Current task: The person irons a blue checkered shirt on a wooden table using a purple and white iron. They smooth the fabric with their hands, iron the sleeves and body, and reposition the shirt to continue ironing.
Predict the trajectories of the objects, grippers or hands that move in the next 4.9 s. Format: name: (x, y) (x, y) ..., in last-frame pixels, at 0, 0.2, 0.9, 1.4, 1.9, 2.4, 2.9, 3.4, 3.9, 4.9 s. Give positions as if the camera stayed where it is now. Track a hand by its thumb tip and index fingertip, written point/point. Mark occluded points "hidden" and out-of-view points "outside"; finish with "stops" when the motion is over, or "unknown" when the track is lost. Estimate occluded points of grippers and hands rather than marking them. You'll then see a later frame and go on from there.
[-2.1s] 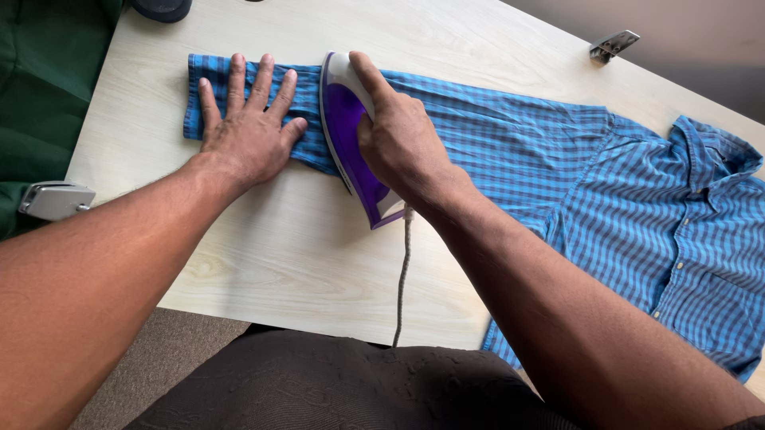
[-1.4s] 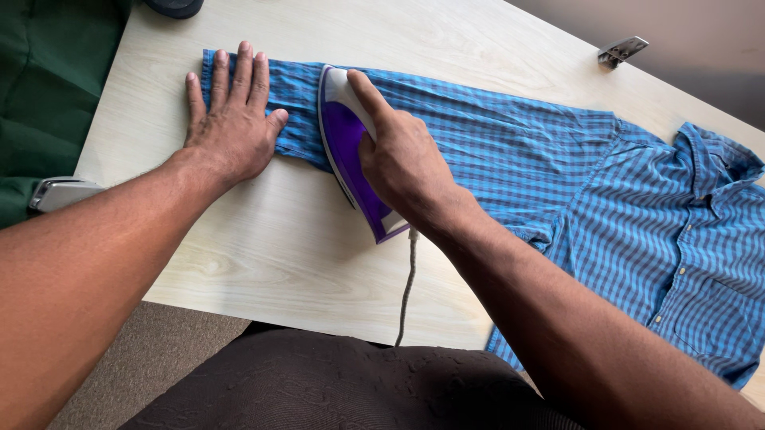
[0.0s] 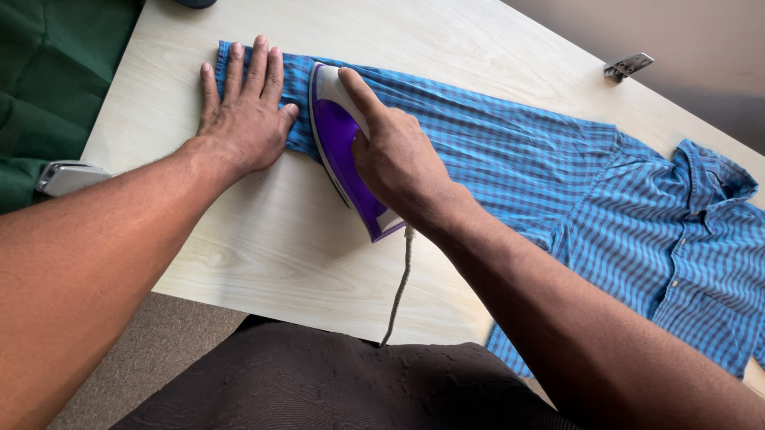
purple and white iron: (345, 150) (342, 137) (350, 130) (347, 89) (322, 66) (305, 64) (307, 39) (300, 50) (305, 50) (305, 36)
left hand: (291, 107)/(275, 53) (291, 107)/(274, 53) (287, 116)/(262, 68) (283, 132)/(249, 87) (283, 130)/(249, 85) (291, 136)/(241, 83) (293, 139)/(246, 79) (293, 140)/(245, 82) (294, 141)/(241, 83) (291, 146)/(243, 89)
right hand: (364, 135)/(354, 73) (357, 109)/(345, 45) (365, 110)/(329, 46) (355, 65)/(298, 7) (334, 41)/outside (312, 37)/outside (311, 5)/outside (306, 17)/outside (306, 17)/outside outside

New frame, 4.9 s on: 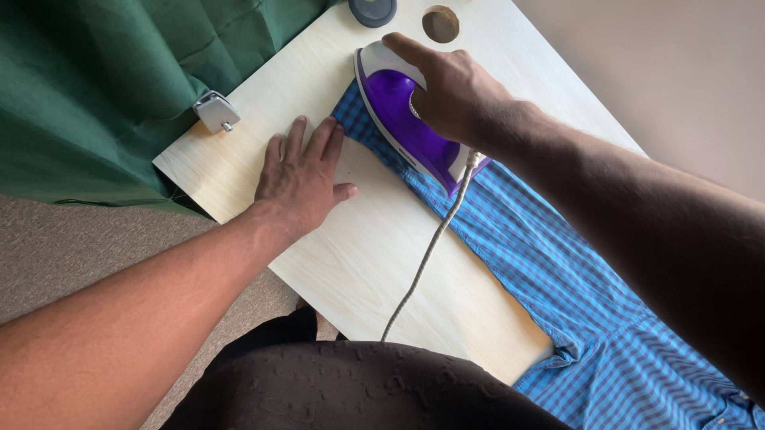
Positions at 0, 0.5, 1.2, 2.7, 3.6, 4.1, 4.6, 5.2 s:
purple and white iron: (406, 117) (413, 138) (410, 144) (399, 161) (386, 147) (384, 124) (391, 129) (406, 142)
right hand: (426, 87)/(389, 35) (432, 118)/(393, 65) (428, 125)/(390, 76) (414, 134)/(369, 101) (401, 122)/(358, 84) (399, 94)/(358, 46) (412, 107)/(372, 52) (422, 121)/(386, 62)

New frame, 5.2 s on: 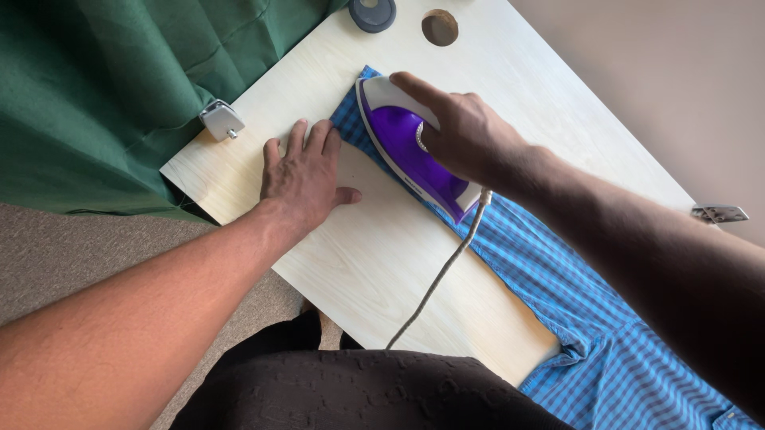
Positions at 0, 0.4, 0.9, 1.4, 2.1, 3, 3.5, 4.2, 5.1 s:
purple and white iron: (411, 146) (399, 128) (421, 148) (463, 178) (538, 241) (603, 294) (613, 293) (618, 302) (603, 338)
left hand: (359, 199)/(331, 135) (360, 199)/(332, 133) (361, 200)/(331, 132) (360, 196)/(335, 129) (360, 194)/(337, 133) (360, 190)/(339, 131) (358, 188)/(337, 124) (375, 211)/(359, 145) (599, 423)/(553, 361)
right hand: (426, 125)/(389, 70) (421, 102)/(379, 47) (441, 126)/(413, 73) (487, 164)/(479, 107) (559, 232)/(574, 176) (632, 294)/(662, 250) (639, 281)/(659, 287) (614, 324)/(632, 325) (508, 373)/(560, 369)

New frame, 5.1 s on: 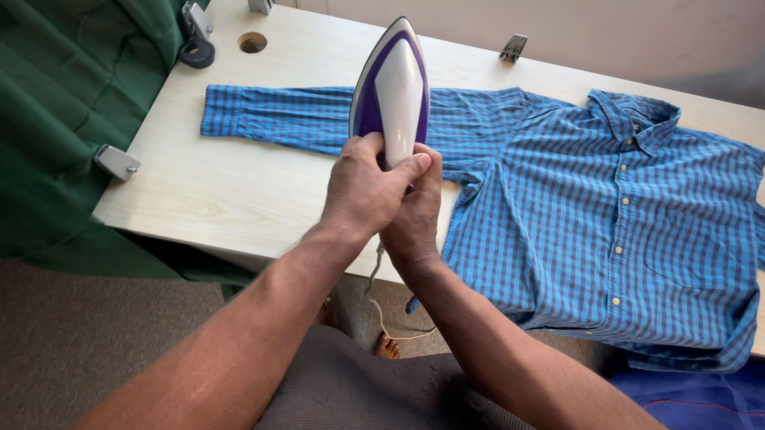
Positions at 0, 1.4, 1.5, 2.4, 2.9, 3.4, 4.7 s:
purple and white iron: (391, 107) (449, 178) (453, 192) (644, 303) outside outside (712, 202)
left hand: (425, 155)/(398, 154) (375, 212)/(374, 197) (342, 215)/(347, 203) (282, 358)/(283, 357) (346, 393)/(342, 392) (354, 388)/(351, 389) (726, 245)/(663, 221)
right hand: (366, 172)/(399, 152) (433, 215)/(455, 214) (446, 227)/(468, 225) (625, 343)/(651, 346) outside outside (751, 279)/(657, 247)

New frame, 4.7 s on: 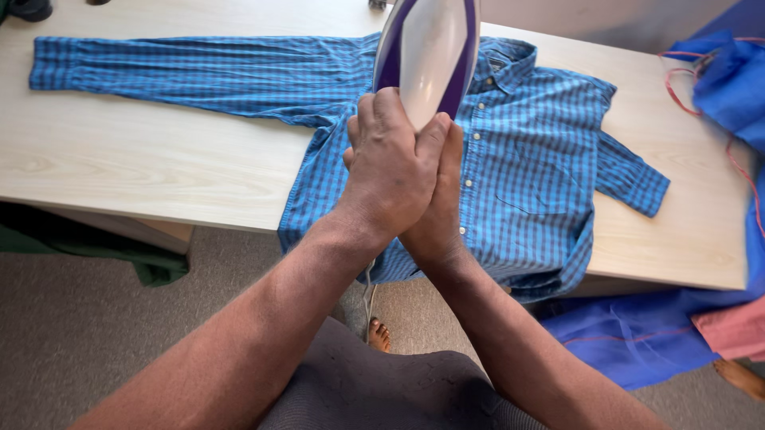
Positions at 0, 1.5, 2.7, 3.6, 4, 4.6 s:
purple and white iron: (424, 72) outside outside outside stops
blue checkered shirt: (478, 155) (478, 155) (478, 155) (478, 155) (478, 155) (462, 150)
left hand: (448, 117)/(407, 104) outside outside (86, 195)/(39, 195) (278, 152)/(252, 155) (381, 134)/(356, 148)
right hand: (447, 137)/(387, 123) (325, 187)/(362, 165) (326, 194)/(357, 165) (330, 188)/(355, 159) (404, 162)/(427, 137) (486, 110)/(514, 71)

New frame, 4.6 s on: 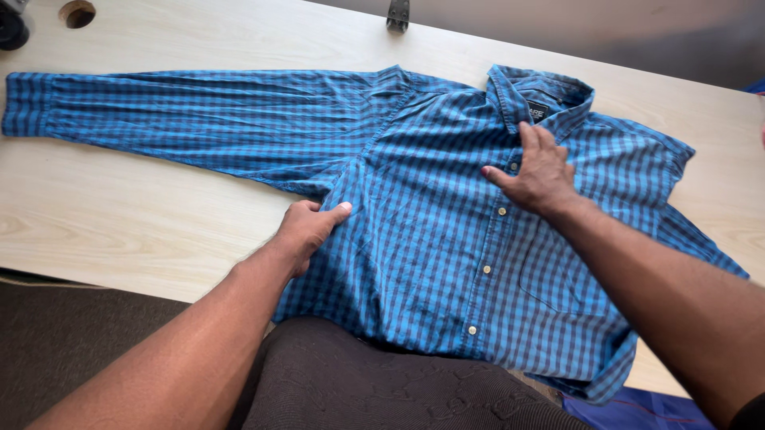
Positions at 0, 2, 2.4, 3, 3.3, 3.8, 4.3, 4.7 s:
blue checkered shirt: (460, 203) (163, 121) (171, 130) (163, 117) (158, 118) (151, 149) (144, 140) (182, 120)
right hand: (485, 173)/(526, 124) outside (255, 47)/(261, 25) (271, 127)/(282, 94) (268, 72)/(298, 39) (267, 47)/(276, 54) (383, 150)/(397, 119) (437, 207)/(464, 176)

